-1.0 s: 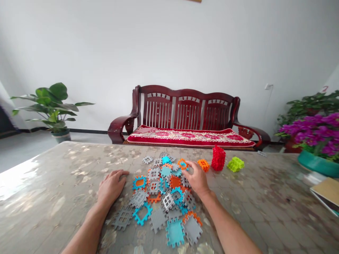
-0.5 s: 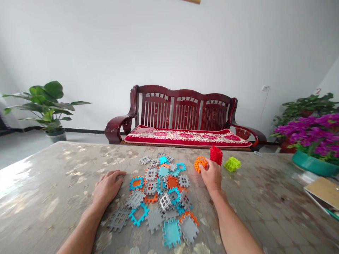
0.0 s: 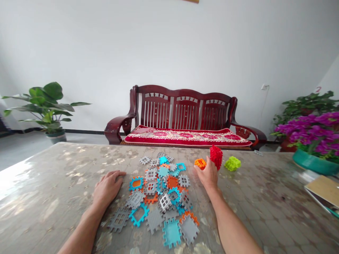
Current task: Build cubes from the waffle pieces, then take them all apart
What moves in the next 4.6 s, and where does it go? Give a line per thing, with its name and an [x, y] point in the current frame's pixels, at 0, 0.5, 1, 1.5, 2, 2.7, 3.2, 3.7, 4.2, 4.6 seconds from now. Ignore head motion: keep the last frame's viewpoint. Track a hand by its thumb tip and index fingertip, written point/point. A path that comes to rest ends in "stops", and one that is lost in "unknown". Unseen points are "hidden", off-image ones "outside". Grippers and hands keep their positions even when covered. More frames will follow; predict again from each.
orange waffle piece: hidden hidden hidden hidden hidden [154, 171] [152, 170] [172, 166] stops
right hand: [197, 165]/[207, 157] [199, 164]/[207, 156] [165, 181]/[161, 171] [169, 176]/[166, 173] [149, 183]/[146, 179] [157, 171]/[160, 173] [159, 172]/[155, 166] [184, 168]/[177, 164] [180, 167]/[180, 161] [178, 171]/[173, 161]

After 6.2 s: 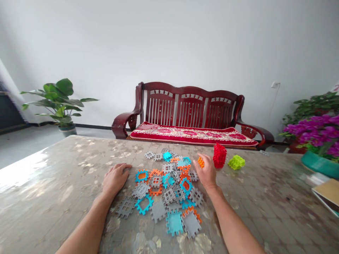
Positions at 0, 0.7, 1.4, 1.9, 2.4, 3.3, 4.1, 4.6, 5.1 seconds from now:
orange waffle frame piece: [191, 212] [191, 212] [191, 212] [191, 212] [191, 212] [182, 192] [190, 174] [187, 174] [205, 159]
solid gray waffle piece: [191, 224] [191, 224] [191, 224] [191, 213] [186, 179] hidden hidden hidden hidden
blue waffle frame piece: [142, 176] [142, 175] [137, 170] stops
left hand: [126, 171]/[131, 167] [142, 176]/[142, 167] [137, 171]/[139, 166] stops
right hand: [196, 160]/[198, 155] [173, 187]/[170, 172] [185, 205]/[180, 189] [193, 223]/[187, 210] [184, 184]/[184, 186] [184, 198]/[184, 201] [192, 180]/[191, 169] [190, 180]/[187, 168] [206, 160]/[211, 154]

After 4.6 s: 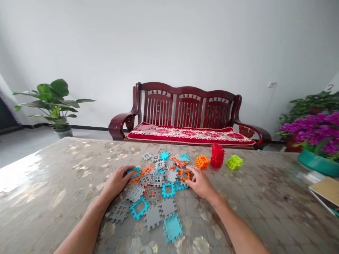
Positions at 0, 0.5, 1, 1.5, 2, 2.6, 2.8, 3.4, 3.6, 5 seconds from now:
orange waffle frame piece: [184, 175] [203, 159] stops
solid orange waffle piece: hidden hidden hidden hidden hidden hidden [132, 176] [134, 176] [129, 174] [147, 171]
blue waffle frame piece: [133, 172] [133, 172] [133, 172] [133, 172] [133, 172] [132, 172] [130, 177] [123, 172] [120, 175] [116, 184]
blue waffle frame piece: [177, 175] [177, 175] [177, 175] [179, 172] [180, 161] [169, 159] stops
left hand: [133, 172]/[135, 168] [133, 172]/[135, 168] [132, 172]/[135, 168] [133, 172]/[135, 168] [133, 172]/[136, 169] [131, 172]/[134, 166] [128, 172]/[131, 164] [128, 175]/[134, 168] [128, 173]/[130, 167] [142, 175]/[146, 164]
right hand: [188, 181]/[185, 169] [204, 160]/[209, 154] [202, 161]/[207, 155] [179, 187]/[177, 170] [181, 161]/[179, 164] [185, 181]/[182, 176] [186, 176]/[181, 177] [177, 179]/[172, 171] [176, 179]/[172, 170] [181, 177]/[173, 175]

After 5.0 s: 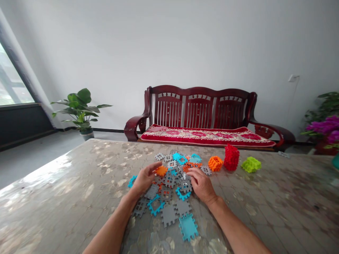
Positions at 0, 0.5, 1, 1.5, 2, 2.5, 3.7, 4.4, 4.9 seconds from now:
solid orange waffle piece: [161, 171] [157, 170] [155, 170] [176, 159] [217, 159] stops
left hand: [157, 174]/[160, 163] [142, 168]/[143, 164] [130, 170]/[134, 163] [132, 170]/[136, 164] [136, 171]/[140, 166] [136, 171]/[141, 166] [138, 171]/[144, 166] stops
right hand: [194, 177]/[186, 175] [187, 176]/[181, 171] [151, 174]/[158, 166] [171, 164]/[174, 158] [220, 161]/[224, 156] [204, 169]/[202, 165] [195, 173]/[192, 170] [195, 173]/[191, 170] [176, 182]/[170, 176]

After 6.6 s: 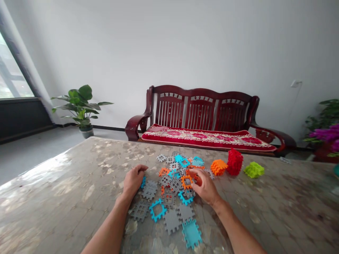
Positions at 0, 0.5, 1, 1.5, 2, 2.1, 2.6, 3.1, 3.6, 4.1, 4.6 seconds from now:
orange waffle frame piece: [188, 181] [186, 180] [196, 167] [221, 164] [219, 165] stops
left hand: [141, 173]/[146, 169] [141, 173]/[146, 169] [141, 173]/[146, 169] [141, 173]/[146, 169] [141, 173]/[146, 168] [141, 173]/[146, 168] [141, 173]/[146, 169] [141, 173]/[146, 169] [145, 171]/[149, 169] [155, 172]/[158, 167] [155, 174]/[158, 173]
right hand: [196, 184]/[190, 173] [191, 186]/[186, 174] [198, 172]/[201, 163] [222, 165]/[228, 161] [220, 165]/[227, 161] [219, 166]/[227, 161] [220, 167]/[229, 162] [219, 167]/[223, 162] [184, 184]/[181, 180] [163, 234]/[160, 202] [183, 193]/[179, 188]

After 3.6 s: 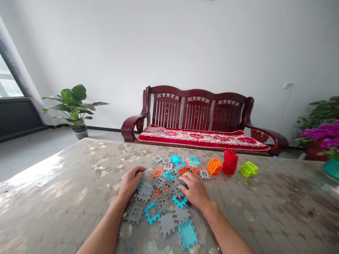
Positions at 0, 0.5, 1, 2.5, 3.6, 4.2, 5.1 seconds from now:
lime green waffle piece stack: [248, 169] [248, 169] [248, 169] [248, 169] [248, 168] [255, 169] [256, 170]
left hand: [140, 173]/[145, 171] [150, 173]/[154, 169] [151, 176]/[154, 174] [149, 175]/[150, 172] stops
right hand: [180, 185]/[178, 181] [158, 237]/[156, 204] [179, 194]/[175, 190] [249, 176]/[268, 171] [242, 172]/[257, 165] [248, 173]/[262, 170] [222, 170]/[239, 161]

